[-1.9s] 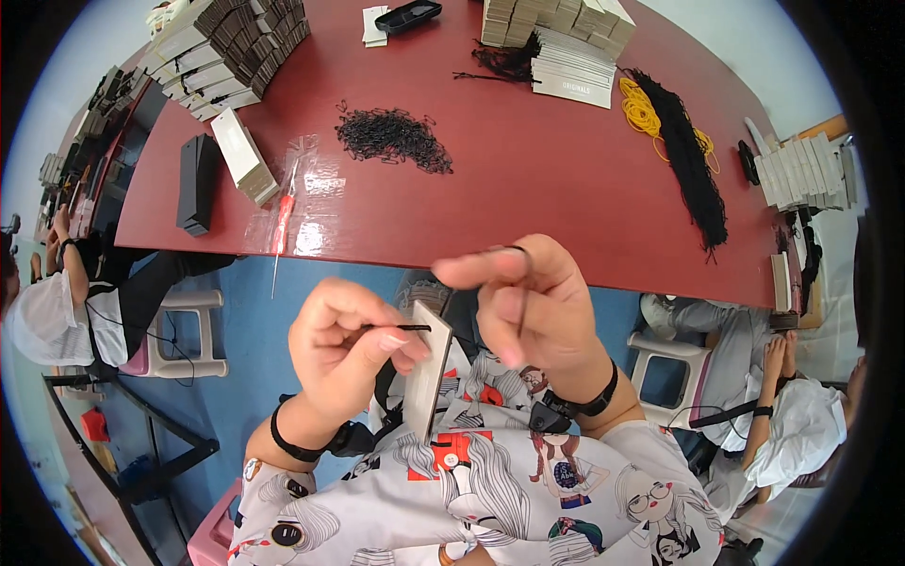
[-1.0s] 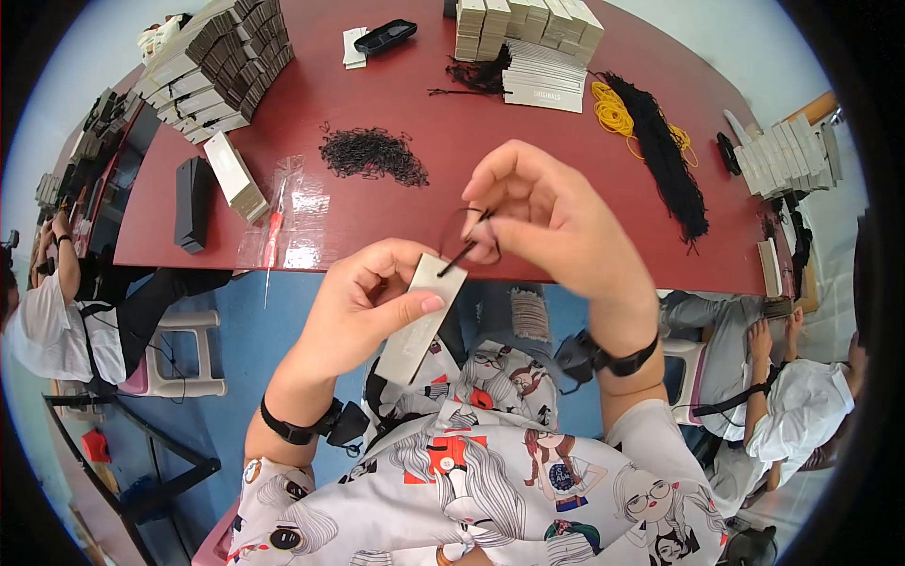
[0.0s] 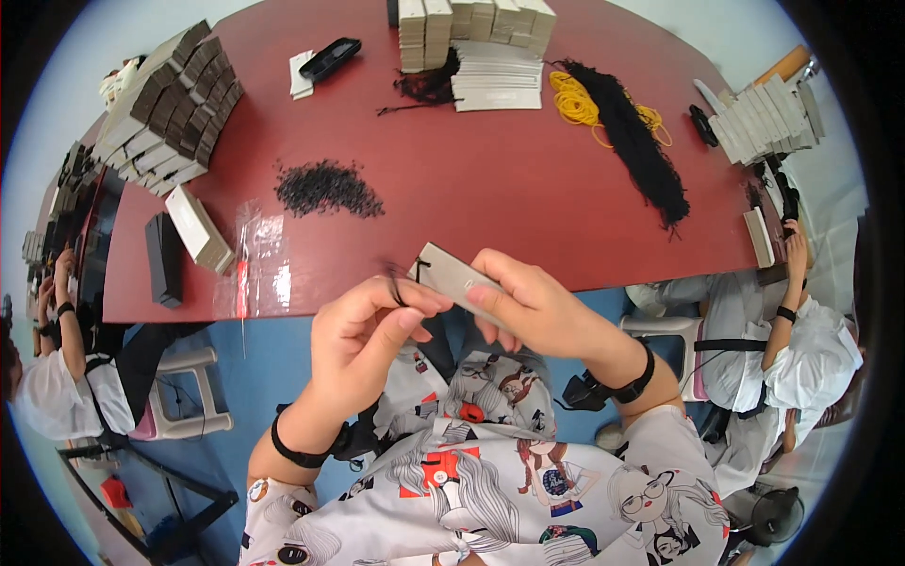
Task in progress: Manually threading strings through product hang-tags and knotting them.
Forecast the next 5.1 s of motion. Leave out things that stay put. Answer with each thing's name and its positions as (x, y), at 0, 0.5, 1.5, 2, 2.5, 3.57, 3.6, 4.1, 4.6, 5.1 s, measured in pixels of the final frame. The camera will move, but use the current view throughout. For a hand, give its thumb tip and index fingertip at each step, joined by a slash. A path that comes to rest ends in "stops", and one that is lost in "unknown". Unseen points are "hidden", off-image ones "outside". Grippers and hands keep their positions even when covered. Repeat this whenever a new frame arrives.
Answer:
white hang-tag: (460, 282) (490, 110) (503, 101) stops
stack of black tags: (161, 258) (161, 258) (161, 258) (161, 258) (161, 258) (276, 205) (300, 208) (367, 222) (368, 231) (374, 238)
left hand: (396, 291)/(417, 295) (411, 67)/(406, 61) unknown
right hand: (478, 285)/(478, 291) (508, 113)/(515, 100) unknown

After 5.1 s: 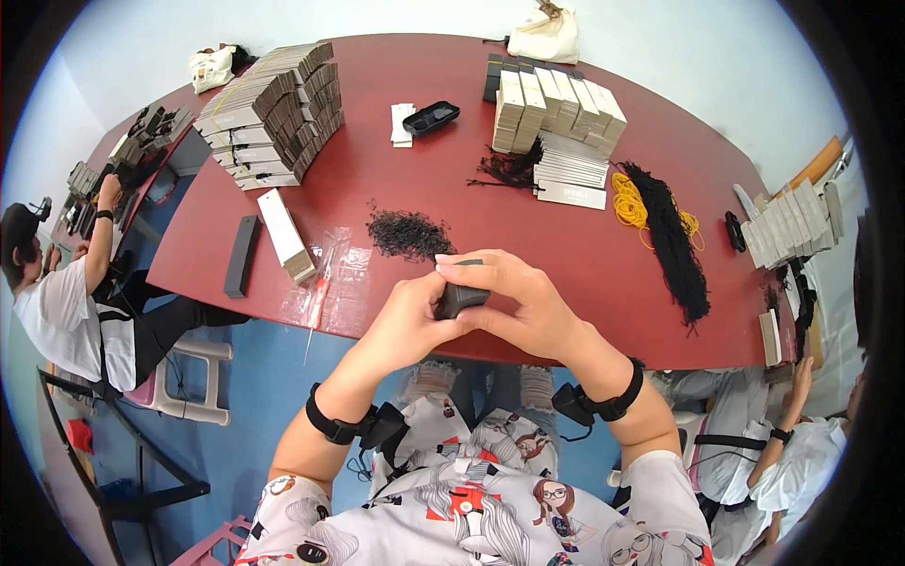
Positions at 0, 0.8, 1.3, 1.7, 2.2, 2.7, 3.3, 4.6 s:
stack of black tags: (461, 291) (302, 391) (314, 372) (316, 371) (312, 368) (318, 361) (317, 338) (317, 338)
left hand: (466, 322)/(464, 296) (335, 389)/(317, 373) (336, 369)/(321, 354) (336, 370)/(319, 353) (335, 367)/(317, 354) (343, 360)/(322, 350) (346, 361)/(309, 351) (389, 251)/(386, 249)
right hand: (465, 322)/(445, 272) (519, 352)/(527, 301) (512, 355)/(516, 306) (513, 356)/(514, 311) (509, 352)/(510, 316) (343, 396)/(340, 361) (384, 400)/(374, 373) (680, 226)/(683, 229)

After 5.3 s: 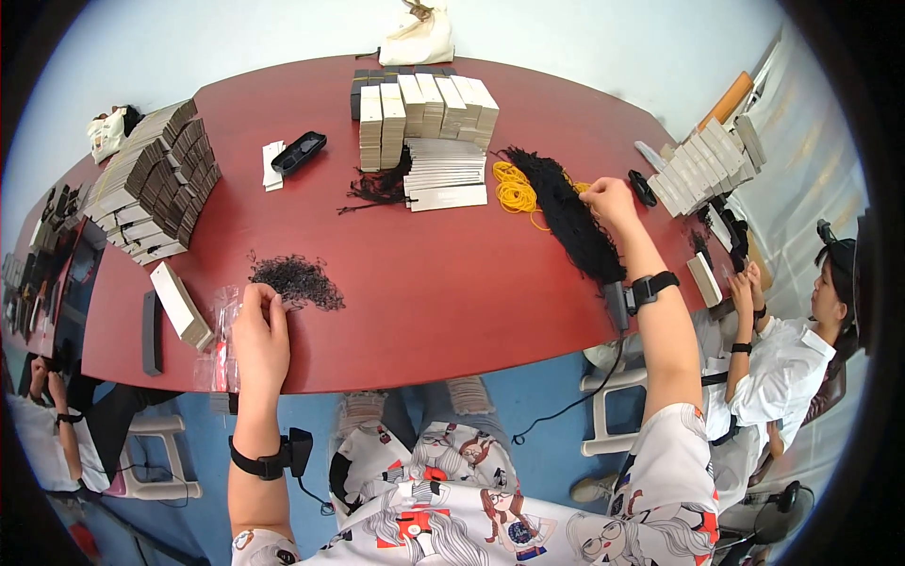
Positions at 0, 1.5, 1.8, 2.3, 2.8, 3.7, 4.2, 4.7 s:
black string: hidden (442, 308) (410, 311) (488, 298) (389, 373) (373, 365) (378, 360) (370, 372)
left hand: (274, 300)/(271, 300) (277, 299)/(279, 288) (277, 301)/(279, 289) (286, 308)/(296, 298) (377, 381)/(379, 353) (367, 379)/(350, 342) (358, 374)/(354, 369) (359, 389)/(353, 382)
right hand: (584, 196)/(592, 197) (466, 324)/(470, 311) (429, 319)/(433, 312) (413, 314)/(416, 304) (400, 371)/(395, 376) (387, 369)/(384, 365) (390, 367)/(392, 364) (381, 377)/(380, 371)

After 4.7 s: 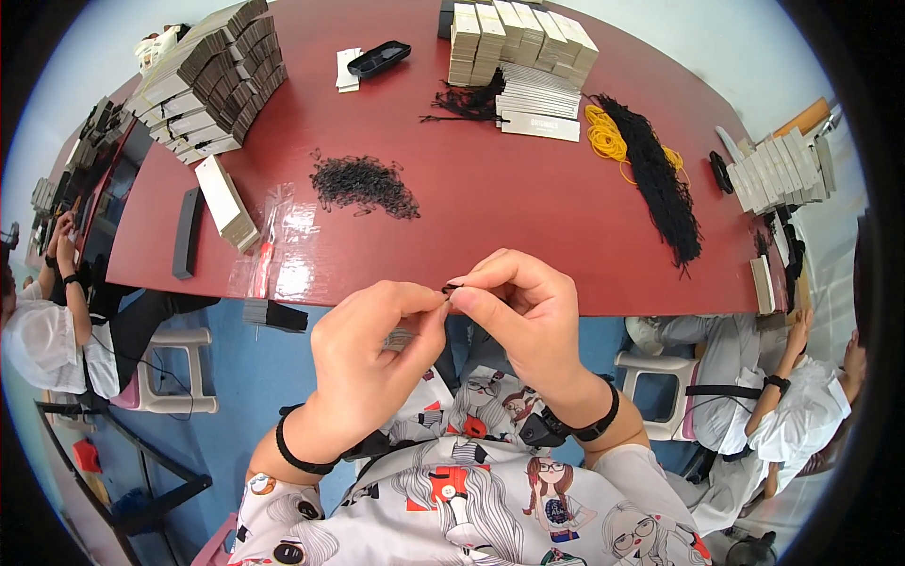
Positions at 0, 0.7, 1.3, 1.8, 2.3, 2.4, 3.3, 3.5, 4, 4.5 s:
black string: (450, 289) (444, 296) (439, 265) (456, 295) (464, 310) (463, 315) (453, 301) (447, 288) (454, 301) (448, 314)
left hand: (431, 308)/(428, 298) (430, 292)/(434, 285) (422, 277)/(420, 275) (447, 299)/(448, 288) (442, 308)/(439, 300) (447, 314)/(441, 306) (435, 302)/(435, 294) (433, 289)/(437, 286) (437, 301)/(438, 297) (423, 328)/(424, 301)
right hand: (465, 297)/(463, 290) (464, 305)/(464, 293) (460, 275)/(443, 279) (473, 309)/(475, 297) (486, 312)/(486, 298) (487, 316)/(486, 302) (468, 301)/(472, 289) (488, 283)/(495, 272) (462, 309)/(472, 298) (479, 305)/(473, 306)

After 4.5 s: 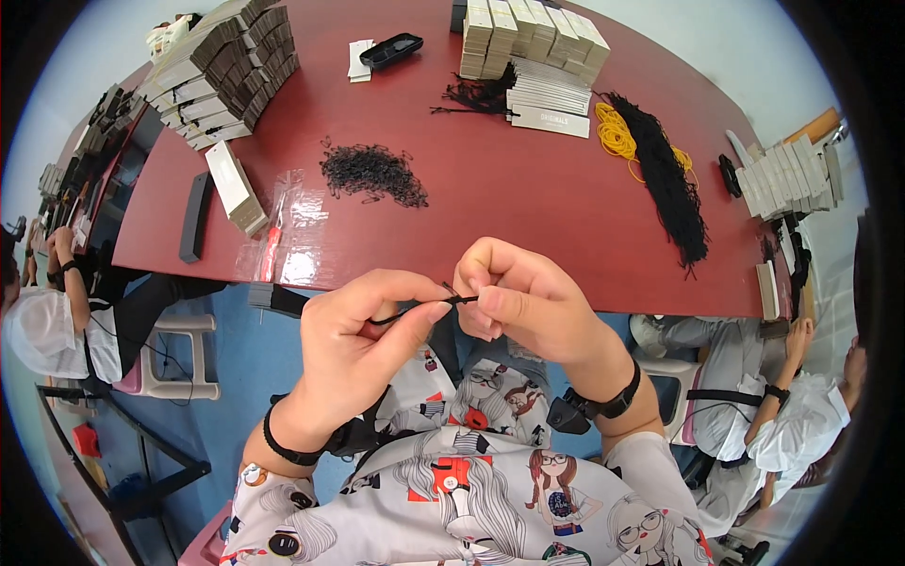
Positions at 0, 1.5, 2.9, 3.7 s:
black string: (452, 300) (239, 362) (280, 319) (274, 333)
white hang-tag: hidden (306, 324) (302, 312) (296, 351)
left hand: (428, 314)/(429, 287) (241, 371)/(242, 359) (280, 325)/(278, 311) (267, 352)/(271, 343)
right hand: (484, 291)/(478, 293) (324, 333)/(330, 322) (322, 327)/(322, 307) (307, 362)/(304, 342)

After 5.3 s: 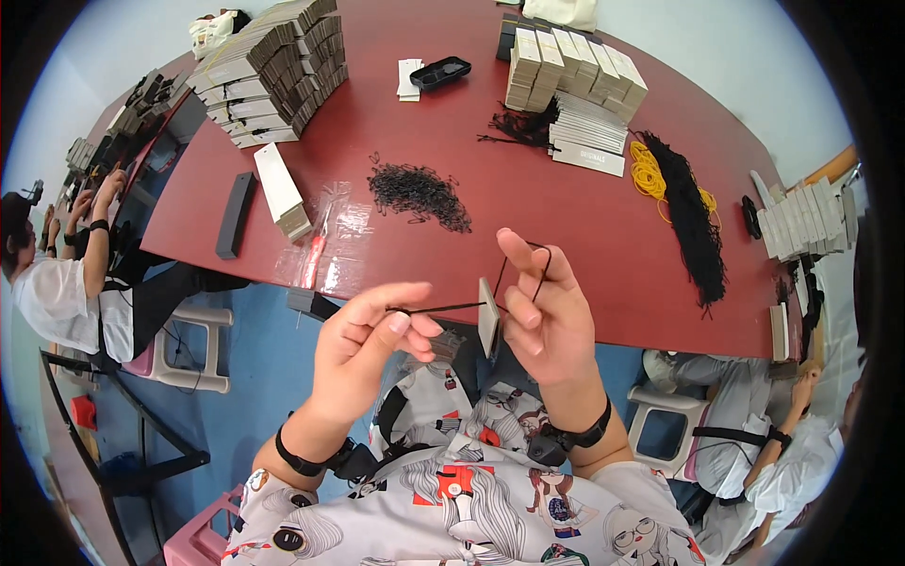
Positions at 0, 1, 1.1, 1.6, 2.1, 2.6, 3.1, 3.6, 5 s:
black string: (460, 306) (561, 255) (541, 258) (471, 259) (530, 193) hidden hidden hidden hidden
white hang-tag: (488, 317) (475, 364) (482, 371) (522, 327) (593, 202) (587, 160) stops
left hand: (401, 315)/(415, 297) (483, 344)/(487, 331) (485, 343)/(493, 323) (479, 289)/(488, 267) (502, 193)/(504, 171) (420, 221)/(417, 208) (414, 225)/(410, 221) (414, 224)/(410, 221) (408, 218)/(413, 212)
right hand: (554, 273)/(543, 259) (609, 184)/(626, 169) (600, 195)/(621, 168) (530, 342)/(521, 334) (608, 216)/(611, 211) (610, 157)/(623, 148) (693, 214)/(696, 216) (688, 193)/(692, 200) (629, 290)/(621, 285)

